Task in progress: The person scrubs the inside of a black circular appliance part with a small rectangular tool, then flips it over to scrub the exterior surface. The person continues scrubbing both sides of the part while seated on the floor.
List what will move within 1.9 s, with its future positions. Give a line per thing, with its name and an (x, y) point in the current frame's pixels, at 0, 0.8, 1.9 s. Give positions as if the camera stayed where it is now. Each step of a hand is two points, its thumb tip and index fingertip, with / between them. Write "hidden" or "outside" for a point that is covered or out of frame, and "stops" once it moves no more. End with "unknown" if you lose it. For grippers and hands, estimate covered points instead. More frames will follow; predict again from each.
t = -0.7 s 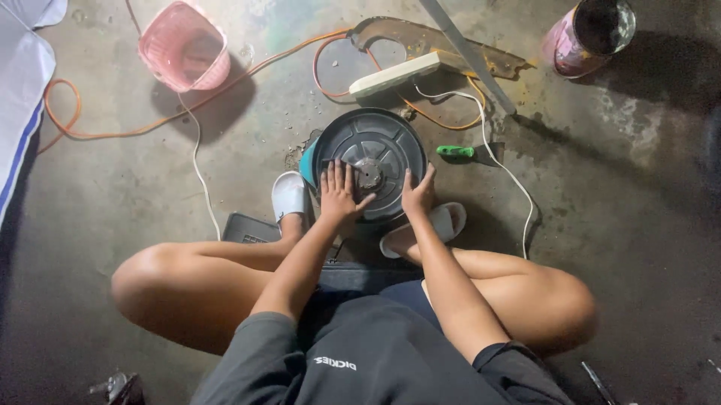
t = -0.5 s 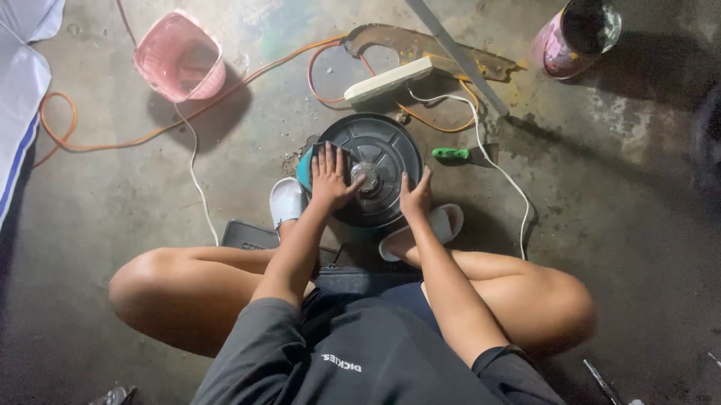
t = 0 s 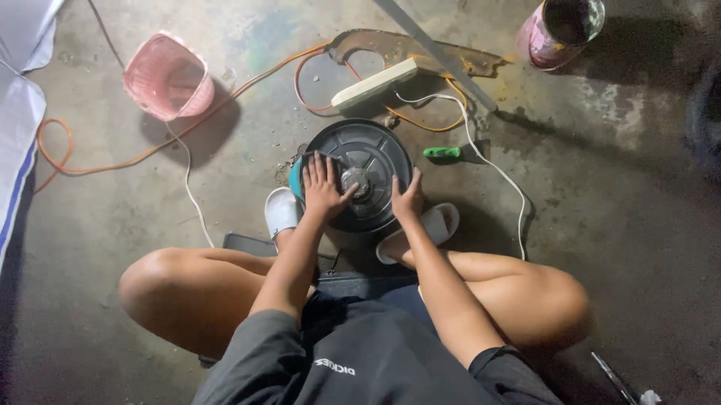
small dark rectangular scrubbing pad: (321, 168) (343, 205) (337, 191)
left hand: (360, 187)/(327, 158) (387, 236)/(350, 198) (381, 220)/(346, 185)

